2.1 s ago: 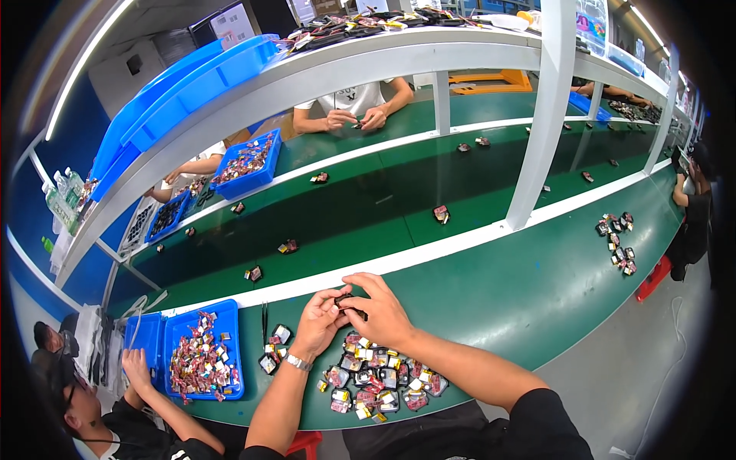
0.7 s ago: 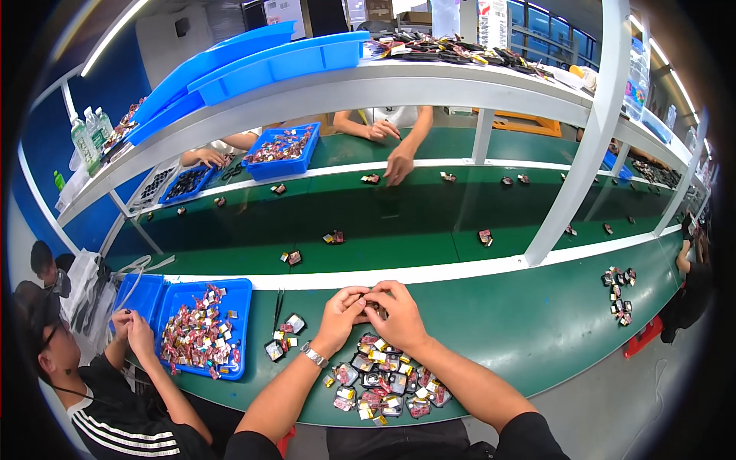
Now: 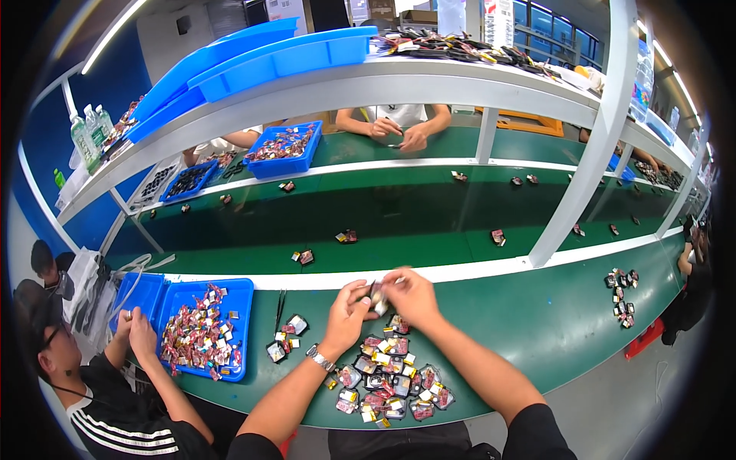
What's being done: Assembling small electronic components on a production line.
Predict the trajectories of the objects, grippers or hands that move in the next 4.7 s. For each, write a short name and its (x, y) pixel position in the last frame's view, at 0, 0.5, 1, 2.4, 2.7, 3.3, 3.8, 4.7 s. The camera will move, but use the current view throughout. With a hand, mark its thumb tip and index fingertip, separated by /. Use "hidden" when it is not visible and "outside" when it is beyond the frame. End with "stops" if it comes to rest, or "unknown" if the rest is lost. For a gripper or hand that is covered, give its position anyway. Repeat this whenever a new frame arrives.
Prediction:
small black module with red circuit board and battery: (376, 297) (508, 229) stops
small black module with red circuit board and battery: (346, 237) (346, 236) (346, 272) (374, 308) (378, 312) (378, 314) (369, 315) (368, 310)
left hand: (366, 299)/(368, 288) (356, 293)/(358, 285) (344, 284)/(351, 281) (375, 313)/(385, 294) (376, 314)/(385, 300) (376, 307)/(386, 296) (373, 307)/(383, 295) (372, 306)/(379, 292)
right hand: (385, 283)/(387, 278) (360, 241)/(381, 226) (370, 281)/(371, 253) (385, 313)/(385, 308) (385, 323)/(385, 317) (383, 317)/(381, 310) (379, 315)/(374, 306) (383, 311)/(379, 303)

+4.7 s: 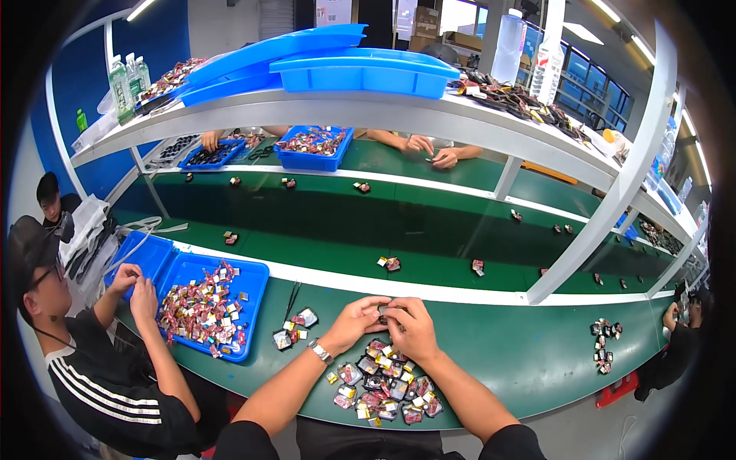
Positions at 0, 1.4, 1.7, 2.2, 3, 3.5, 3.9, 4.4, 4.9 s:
small black module with red circuit board and battery: (384, 315) (393, 312) (399, 313) (445, 266) (519, 272) stops
small black module with red circuit board and battery: (390, 263) (390, 263) (390, 263) (390, 263) (391, 320) stops
right hand: (389, 318)/(388, 310) (385, 318)/(387, 312) (381, 322)/(387, 307) (436, 270)/(449, 256) (399, 329)/(389, 300) (389, 329)/(389, 323) (388, 326)/(387, 322) stops

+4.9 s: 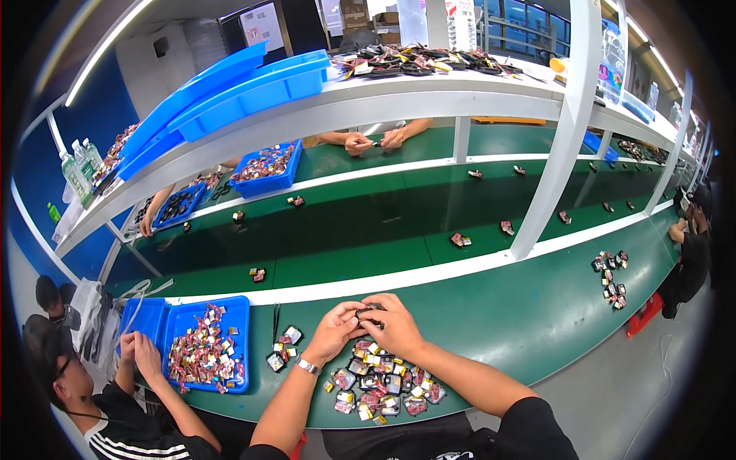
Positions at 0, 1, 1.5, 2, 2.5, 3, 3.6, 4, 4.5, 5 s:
small black module with red circuit board and battery: (362, 315) (363, 314) (362, 312) (363, 311) (364, 313) (364, 314) (409, 249) stops
small black module with red circuit board and battery: (258, 275) (258, 275) (258, 275) (258, 275) (258, 275) (258, 275) (258, 275) (269, 287) (322, 325) (331, 322)
left hand: (357, 318)/(362, 306) (357, 315)/(360, 302) (359, 314)/(363, 301) (360, 312)/(364, 301) (359, 313)/(361, 306) (361, 316)/(363, 306) (333, 304)/(332, 299) (311, 298)/(306, 294) (358, 311)/(366, 299) (360, 316)/(364, 302)
right hand: (366, 323)/(363, 316) (367, 320)/(362, 313) (368, 315)/(365, 309) (368, 315)/(366, 309) (371, 312)/(369, 303) (368, 313)/(369, 303) (328, 265)/(343, 250) (326, 284)/(327, 258) (374, 319)/(366, 305) (372, 321)/(370, 315)

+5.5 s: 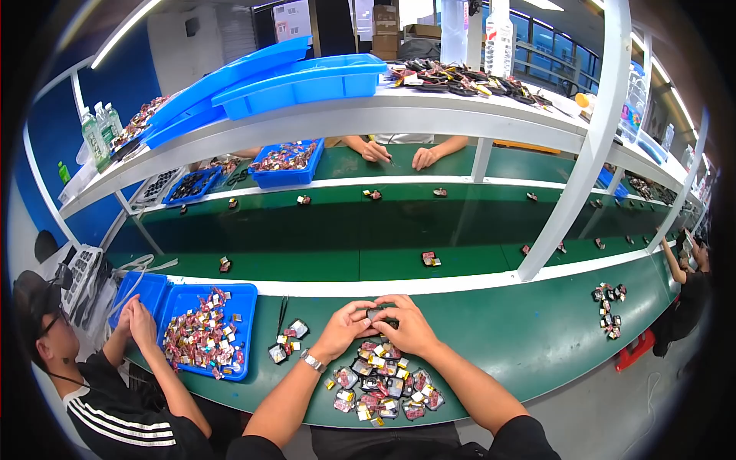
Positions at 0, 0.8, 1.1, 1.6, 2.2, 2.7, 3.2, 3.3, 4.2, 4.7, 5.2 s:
small black module with red circuit board and battery: (374, 315) (374, 316) (374, 316) (371, 314) (362, 310) (357, 308) (365, 316) (362, 319) (363, 318) (385, 271) (418, 260)
left hand: (368, 321)/(374, 306) (365, 315)/(373, 307) (363, 315)/(370, 308) (362, 313)/(368, 302) (359, 311)/(364, 303) (357, 308)/(359, 303) (368, 317)/(372, 305) (365, 319)/(369, 306) (364, 317)/(369, 309) (350, 306)/(351, 294) (364, 318)/(368, 315)
right hand: (379, 325)/(377, 321) (373, 323)/(371, 316) (372, 323)/(369, 315) (375, 317)/(374, 308) (370, 319)/(369, 312) (370, 312)/(370, 303) (380, 317)/(379, 308) (377, 318)/(376, 310) (374, 322)/(376, 316) (393, 266)/(395, 261) (329, 263)/(331, 252)

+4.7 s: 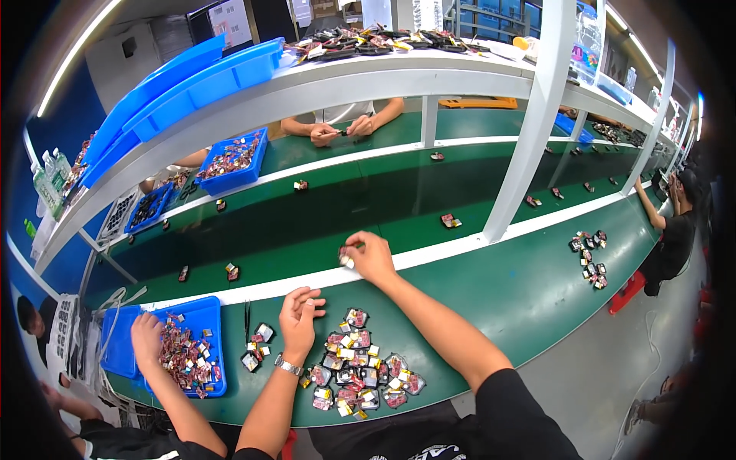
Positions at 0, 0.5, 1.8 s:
small black module with red circuit board and battery: (346, 255) (379, 237) (379, 237)
small black module with red circuit board and battery: (232, 271) (232, 271) (331, 303)
left hand: (310, 300)/(308, 289) (326, 310)/(329, 306) (320, 305)/(322, 290)
right hand: (347, 251)/(349, 245) (284, 260)/(284, 248) (340, 298)/(338, 281)

